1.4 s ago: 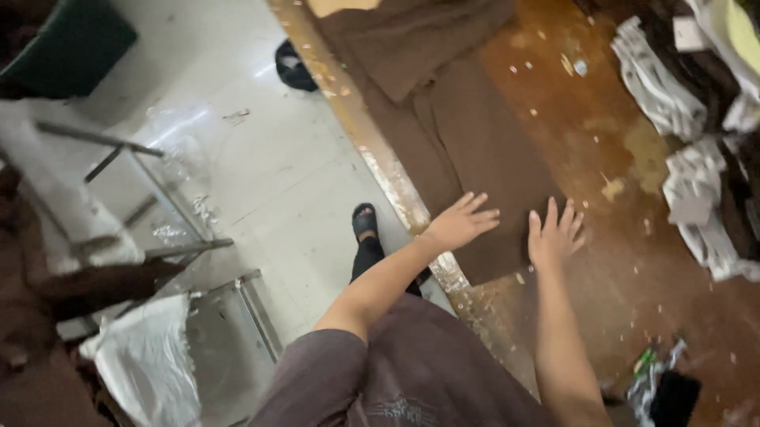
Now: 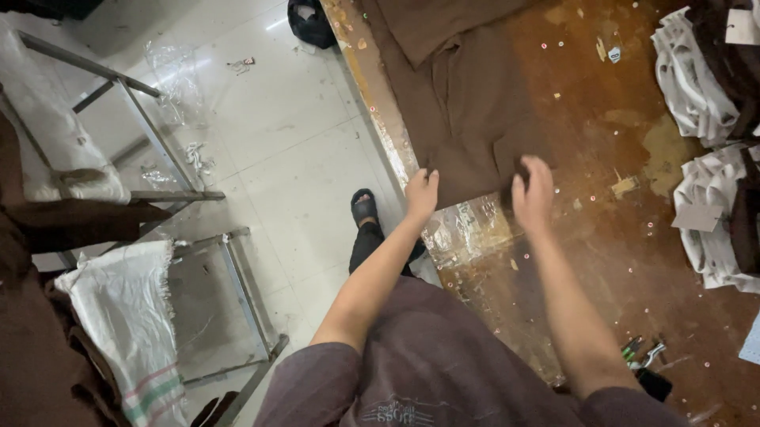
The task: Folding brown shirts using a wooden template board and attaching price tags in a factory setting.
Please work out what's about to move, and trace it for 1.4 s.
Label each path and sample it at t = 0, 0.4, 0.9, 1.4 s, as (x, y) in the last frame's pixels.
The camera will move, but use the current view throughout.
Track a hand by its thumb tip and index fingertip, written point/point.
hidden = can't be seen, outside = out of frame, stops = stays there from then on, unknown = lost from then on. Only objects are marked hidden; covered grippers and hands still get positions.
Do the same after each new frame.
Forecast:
brown shirt: (457, 89) (457, 79) outside outside
left hand: (434, 171)/(432, 174) (452, 209)/(456, 177) (407, 49)/(410, 62) outside
right hand: (515, 177)/(522, 157) (496, 190)/(490, 166) (452, 9)/(455, 14) outside

